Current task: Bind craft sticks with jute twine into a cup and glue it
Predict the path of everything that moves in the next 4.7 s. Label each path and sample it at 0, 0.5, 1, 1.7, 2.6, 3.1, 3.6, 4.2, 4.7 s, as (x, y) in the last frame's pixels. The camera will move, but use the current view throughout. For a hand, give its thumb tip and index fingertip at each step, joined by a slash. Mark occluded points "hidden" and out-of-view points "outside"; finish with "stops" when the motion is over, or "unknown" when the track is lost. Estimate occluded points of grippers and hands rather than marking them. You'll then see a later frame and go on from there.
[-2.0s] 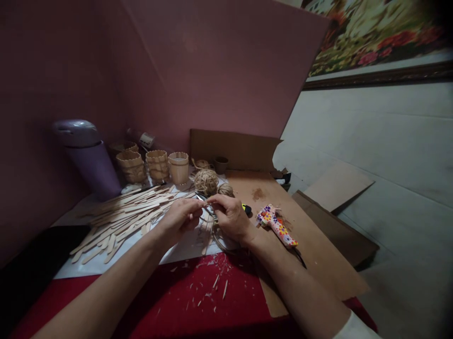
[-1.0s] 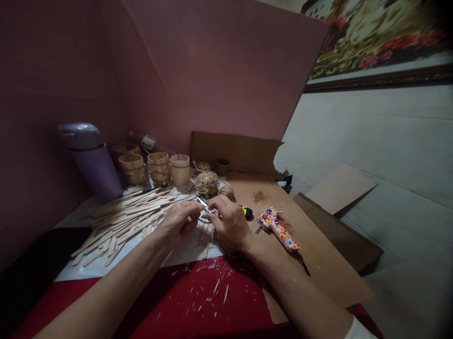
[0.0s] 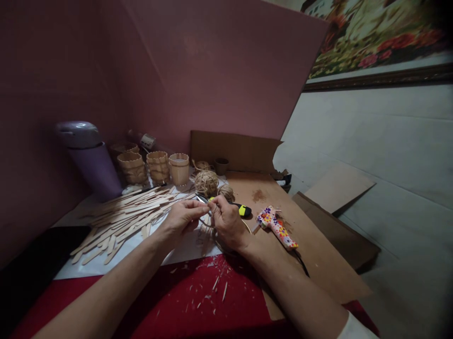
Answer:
short length of jute twine: (210, 207) (208, 207) (211, 201) (209, 213) (210, 204) (202, 198) (202, 203) stops
left hand: (212, 207)/(207, 211) (207, 205)/(200, 210) (204, 201)/(199, 204) (211, 217)/(205, 222) (215, 211)/(209, 213) (209, 203)/(204, 204) (204, 203)/(202, 207) (205, 206)/(202, 209) (206, 208)/(198, 210)
right hand: (210, 203)/(208, 208) (216, 191)/(213, 209) (224, 192)/(223, 196) (212, 210)/(212, 214) (215, 204)/(214, 208) (206, 196)/(206, 200) (203, 203)/(203, 209) (204, 206)/(202, 204) (205, 202)/(205, 209)

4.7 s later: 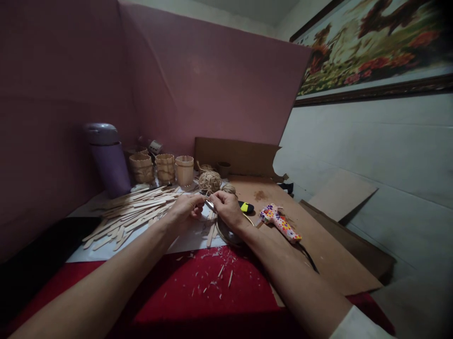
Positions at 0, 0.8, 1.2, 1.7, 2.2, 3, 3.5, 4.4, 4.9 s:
right hand: (209, 196)/(209, 203) (211, 201)/(212, 203) (207, 207)/(207, 210) (211, 199)/(210, 202) (216, 201)/(213, 203) (215, 199)/(213, 202) (214, 194)/(214, 200) (217, 197)/(212, 201) (215, 198)/(209, 199)

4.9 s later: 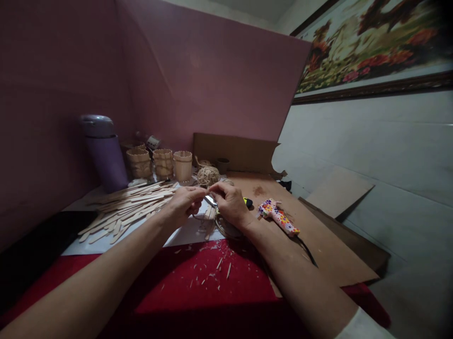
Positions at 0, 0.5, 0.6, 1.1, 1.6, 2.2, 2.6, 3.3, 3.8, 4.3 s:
left hand: (211, 193)/(202, 196) (210, 190)/(201, 195) (209, 191)/(203, 195) (211, 195)/(205, 198) (212, 195)/(208, 197) (214, 193)/(209, 196) (216, 199)/(208, 204) (213, 191)/(206, 195) (211, 189)/(200, 194) (210, 196)/(207, 197)
right hand: (213, 192)/(207, 193) (209, 192)/(210, 196) (209, 194)/(208, 197) (210, 194)/(208, 199) (213, 190)/(212, 197) (213, 185)/(212, 195) (211, 191)/(211, 195) (216, 190)/(217, 194) (208, 188)/(210, 194) (212, 192)/(212, 197)

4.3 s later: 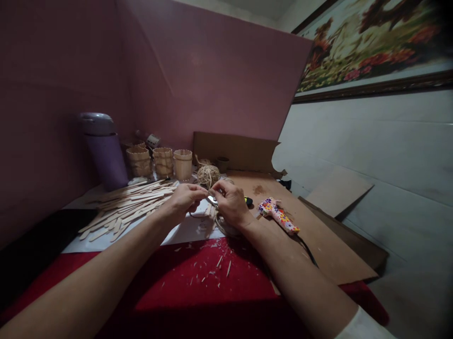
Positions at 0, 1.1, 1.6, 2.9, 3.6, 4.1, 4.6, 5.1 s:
right hand: (213, 191)/(212, 196) (218, 189)/(210, 188) (217, 193)/(211, 192) (209, 190)/(209, 194) (216, 188)/(219, 190) (214, 193)/(216, 196) (211, 194)/(212, 196) (210, 190)/(212, 193)

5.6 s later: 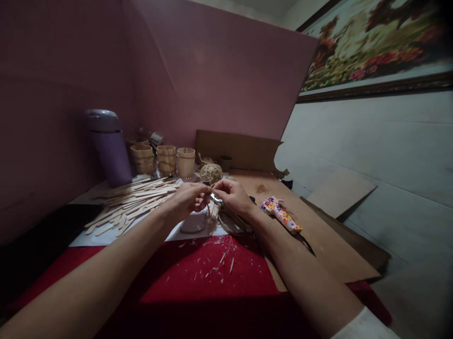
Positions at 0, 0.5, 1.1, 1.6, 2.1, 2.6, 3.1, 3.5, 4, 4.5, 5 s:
right hand: (213, 192)/(214, 193) (213, 194)/(212, 196) (215, 191)/(215, 195) (216, 188)/(217, 193) (217, 187)/(217, 192) (216, 186)/(215, 191) (215, 183)/(216, 189) (225, 181)/(225, 184) (219, 185)/(216, 189) (220, 191)/(213, 192) (222, 192)/(212, 190)

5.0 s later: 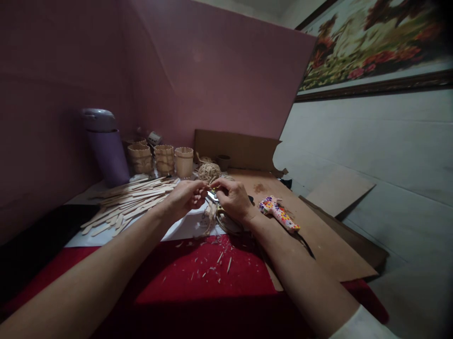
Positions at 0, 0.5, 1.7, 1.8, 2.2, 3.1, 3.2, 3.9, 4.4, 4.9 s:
right hand: (220, 191)/(209, 190) (221, 186)/(216, 185) (214, 185)/(214, 192) (214, 185)/(214, 191) (217, 178)/(215, 191) (213, 186)/(216, 193) stops

